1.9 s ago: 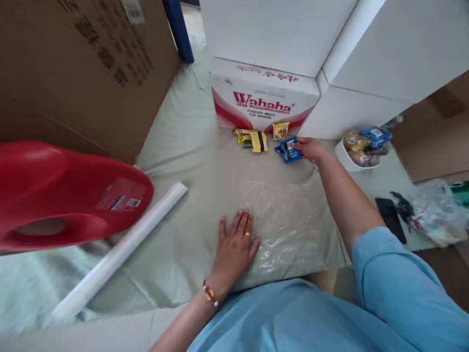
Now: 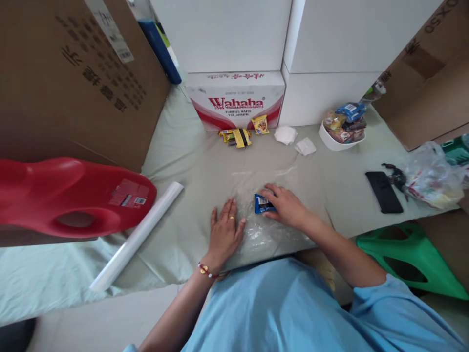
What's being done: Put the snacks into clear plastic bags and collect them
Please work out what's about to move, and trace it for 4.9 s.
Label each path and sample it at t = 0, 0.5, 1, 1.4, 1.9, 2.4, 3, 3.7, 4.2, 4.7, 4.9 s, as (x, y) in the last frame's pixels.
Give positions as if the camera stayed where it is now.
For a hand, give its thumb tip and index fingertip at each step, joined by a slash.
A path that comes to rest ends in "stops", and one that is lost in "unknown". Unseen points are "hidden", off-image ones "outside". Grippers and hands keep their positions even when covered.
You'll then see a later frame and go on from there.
clear plastic sheet: (265, 210) (267, 211) (266, 208) (264, 205) (263, 204) (260, 196) (263, 196) (261, 192) stops
left hand: (242, 219)/(238, 200) (225, 232)/(241, 223) (221, 226)/(239, 209) (244, 222)/(255, 196) (245, 214)/(248, 199) (213, 192)/(210, 181) (235, 200)/(236, 201) (238, 189)/(238, 188) (233, 205)/(240, 197) (263, 208)/(269, 200) (264, 206)/(269, 200)
right hand: (266, 211)/(260, 192) (300, 236)/(294, 235) (294, 215)/(289, 217) (292, 212)/(287, 214) (289, 207)/(286, 210) (288, 196)/(287, 199) (288, 192)/(290, 196) (274, 187)/(270, 187) (267, 197)/(261, 199) (269, 182)/(268, 168) (266, 180)/(267, 181)

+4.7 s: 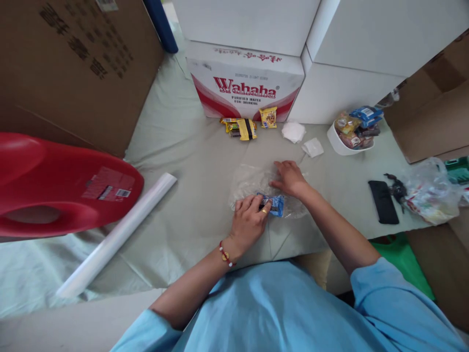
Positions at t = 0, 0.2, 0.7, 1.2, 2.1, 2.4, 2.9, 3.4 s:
blue snack packets: (273, 205) (273, 206) (262, 205) (261, 207) (265, 203) (256, 202) (265, 193) (273, 207)
clear plastic sheet: (268, 192) (268, 194) (266, 201) (268, 207) (273, 204) (257, 201) (265, 191) (274, 208)
left hand: (266, 211)/(272, 203) (268, 210)/(272, 203) (248, 208)/(255, 203) (244, 208)/(239, 206) (265, 220)/(272, 203) (266, 222)/(271, 219) (224, 215)/(233, 216) (273, 211)/(268, 196)
right hand: (272, 182)/(272, 167) (270, 181)/(270, 181) (271, 215)/(260, 203) (267, 214)/(256, 215) (291, 207)/(291, 208) (263, 190)/(261, 194) (259, 210)/(254, 200) (285, 203)/(277, 198)

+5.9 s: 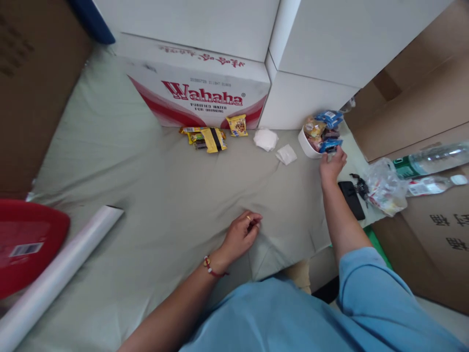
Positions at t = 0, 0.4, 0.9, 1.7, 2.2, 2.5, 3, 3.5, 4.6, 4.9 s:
clear plastic sheet: (287, 154) (287, 154) (284, 155) (257, 210) (256, 207) (253, 207) (244, 201) (253, 203) stops
left hand: (258, 225)/(263, 221) (258, 223)/(258, 217) (246, 220)/(247, 209) (254, 223)/(248, 223) (240, 209)/(231, 209) (247, 222)/(240, 225) (245, 209)/(240, 213) (235, 215)/(230, 214) (261, 229)/(255, 215) (262, 232)/(258, 215)
right hand: (326, 154)/(338, 144) (324, 155)/(335, 142) (285, 157)/(284, 158) (270, 206)/(265, 206) (286, 206)/(286, 205) (248, 210)/(251, 204) (255, 213)/(249, 211) (283, 201)/(273, 201) (263, 208)/(268, 208) (269, 206)/(269, 209)

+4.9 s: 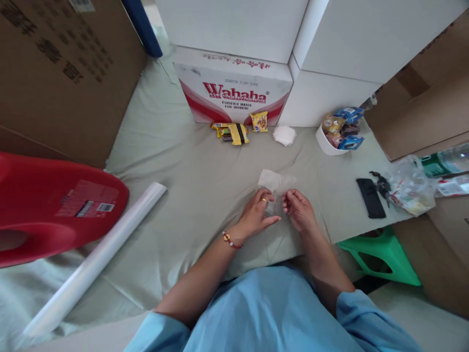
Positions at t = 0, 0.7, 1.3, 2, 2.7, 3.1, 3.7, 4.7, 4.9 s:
clear plastic sheet: (274, 189) (271, 188) (268, 175) (268, 186) (252, 204) stops
yellow snack packets: (239, 133) (239, 133) (239, 133) (239, 133) (239, 133) (239, 133) (239, 133) (261, 126) (285, 138)
left hand: (278, 219)/(275, 202) (261, 194)/(256, 196) (242, 177)/(233, 182) (241, 188)/(232, 188) (210, 213)/(213, 193) (241, 203)/(247, 188) (237, 214)/(233, 194) stops
right hand: (287, 191)/(286, 196) (289, 199)/(290, 199) (319, 193)/(320, 193) (292, 171)/(293, 175) (271, 161)/(266, 151) (269, 231)/(257, 215) (245, 143)/(252, 136) (257, 132)/(264, 129) (282, 149)/(287, 138)

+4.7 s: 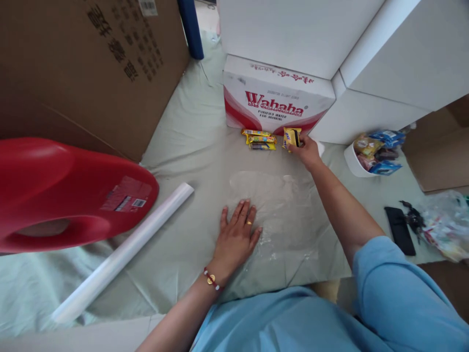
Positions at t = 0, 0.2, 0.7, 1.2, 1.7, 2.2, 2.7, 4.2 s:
yellow snack packets: (292, 139) (317, 154) (332, 201) (323, 193) (286, 209) (275, 212) (269, 213) (275, 217)
right hand: (288, 144)/(293, 141) (311, 165)/(318, 154) (336, 216)/(336, 201) (325, 204)/(324, 186) (292, 220)/(286, 198) (281, 223)/(278, 205) (277, 222)/(271, 206) (310, 243)/(305, 245)

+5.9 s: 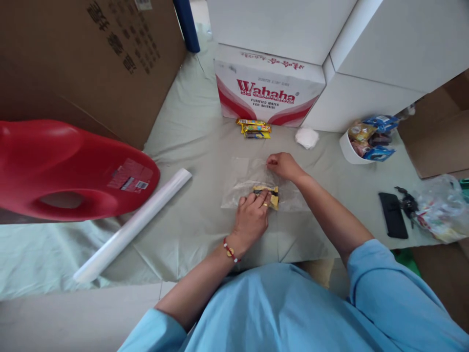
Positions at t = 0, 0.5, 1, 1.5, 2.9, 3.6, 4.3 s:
clear plastic sheet: (262, 186) (254, 190) (264, 200) (263, 197) (252, 190) (260, 174) (273, 214)
yellow snack packets: (267, 197) (261, 195) (261, 199) (260, 198) (252, 190) (260, 174) (275, 214)
left hand: (264, 208)/(271, 194) (259, 212)/(268, 203) (214, 178)/(224, 180) (239, 212)/(238, 209) (260, 207)/(263, 204) (228, 220)/(237, 218) (281, 215)/(273, 209)
right hand: (266, 166)/(266, 165) (267, 202)/(259, 203) (265, 208)/(257, 210) (270, 212)/(256, 212) (256, 178)/(253, 180) (254, 195)/(247, 193) (284, 217)/(278, 203)

